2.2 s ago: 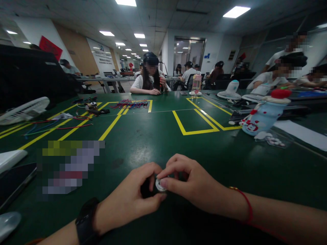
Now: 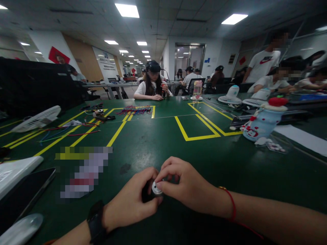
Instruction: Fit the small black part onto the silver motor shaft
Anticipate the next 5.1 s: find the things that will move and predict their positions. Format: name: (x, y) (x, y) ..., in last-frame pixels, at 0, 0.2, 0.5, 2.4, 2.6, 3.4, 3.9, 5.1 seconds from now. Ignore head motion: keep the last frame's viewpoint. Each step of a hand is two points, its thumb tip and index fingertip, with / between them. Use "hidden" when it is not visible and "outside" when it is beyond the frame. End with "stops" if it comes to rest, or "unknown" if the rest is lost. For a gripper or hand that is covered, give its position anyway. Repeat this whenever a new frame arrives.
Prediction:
right hand: (160, 186)/(156, 184) (164, 177)/(163, 177) (179, 193)/(176, 191) (171, 182)/(167, 178) (162, 187)/(158, 183) (182, 184)/(174, 175) (181, 176)/(183, 181) (179, 189)/(175, 189)

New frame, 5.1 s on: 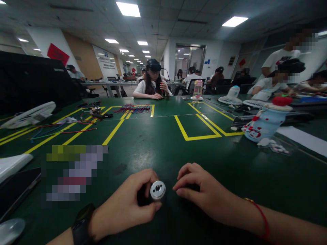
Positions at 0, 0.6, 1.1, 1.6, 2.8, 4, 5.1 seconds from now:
small black ring part: hidden (178, 197) (178, 197) hidden (155, 188) hidden (178, 196)
left hand: (156, 204)/(156, 196) (155, 203)/(155, 196) (150, 205)/(156, 194) (158, 206)/(160, 197) (154, 204)/(157, 194) (166, 204)/(163, 194) (163, 204)/(161, 194)
right hand: (178, 192)/(174, 192) (182, 185)/(174, 187) (186, 170)/(193, 183) (174, 191)/(170, 187) (184, 173)/(190, 188) (176, 182)/(172, 180) (189, 168)/(186, 175)

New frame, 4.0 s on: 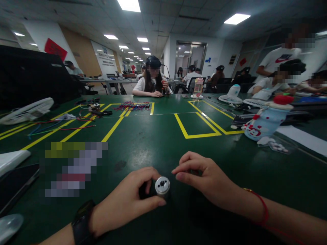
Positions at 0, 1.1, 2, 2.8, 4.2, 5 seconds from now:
silver cylindrical motor: (162, 186) (159, 186) (160, 187) (157, 187) (158, 188) (155, 187)
small black ring part: hidden (177, 192) (161, 181) (157, 183) (159, 182) (172, 189)
left hand: (165, 201)/(163, 190) (162, 200)/(160, 190) (164, 201)/(161, 190) (158, 198)/(157, 191) (158, 198)/(160, 191) (153, 200)/(156, 193)
right hand: (176, 179)/(172, 177) (189, 165)/(186, 172) (166, 184)/(159, 181) (184, 165)/(185, 171) (163, 188)/(156, 184) (181, 197)/(175, 194)

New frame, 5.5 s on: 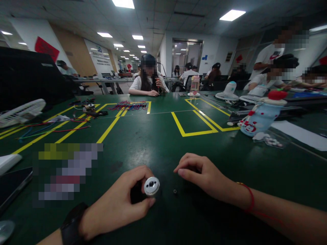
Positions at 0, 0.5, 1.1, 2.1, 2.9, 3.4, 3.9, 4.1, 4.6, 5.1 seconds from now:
silver cylindrical motor: (152, 186) (152, 186) (152, 187) (155, 188) (155, 186) (155, 186) (156, 186) (158, 185) (161, 185) (155, 186)
small black ring part: (175, 191) (175, 191) (175, 191) (155, 184) (155, 184) (155, 183) (156, 183) (158, 182) hidden hidden
right hand: (179, 174)/(176, 175) (182, 158)/(181, 165) (179, 166)/(178, 171) (160, 187)/(153, 184) (177, 167)/(182, 180) (173, 170)/(179, 181) (169, 178)/(170, 183) (166, 186)/(160, 177) (164, 178)/(160, 178) (175, 196)/(168, 196)

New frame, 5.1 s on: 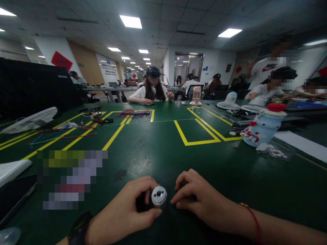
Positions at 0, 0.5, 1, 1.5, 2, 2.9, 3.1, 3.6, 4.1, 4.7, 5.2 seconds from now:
small black ring part: hidden hidden (178, 202) (162, 193) (176, 199) (163, 192) (161, 192) (156, 193) (162, 191) (170, 198) (177, 204)
right hand: (178, 208)/(171, 207) (179, 199)/(171, 198) (184, 167)/(179, 170) (164, 199)/(157, 195) (180, 201)/(177, 199) (174, 193)/(167, 192) (178, 182)/(179, 191) (179, 175)/(182, 189) (168, 194)/(160, 188) (177, 203)/(172, 202) (180, 185)/(175, 185)

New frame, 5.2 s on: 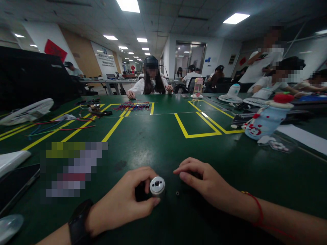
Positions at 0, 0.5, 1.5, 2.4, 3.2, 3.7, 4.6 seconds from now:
small black ring part: (177, 193) (177, 193) (162, 184) (154, 184) (160, 183) (167, 187) (178, 193)
left hand: (155, 200)/(159, 191) (151, 200)/(160, 189) (164, 202)/(165, 190) (152, 201)/(159, 190) (162, 200)/(163, 190) (153, 201)/(159, 192) (150, 201)/(159, 190)
right hand: (181, 176)/(176, 176) (183, 178)/(179, 179) (167, 189)/(159, 185) (181, 166)/(183, 177) (164, 189)/(158, 187) (180, 190)/(176, 189) (185, 161)/(184, 164)

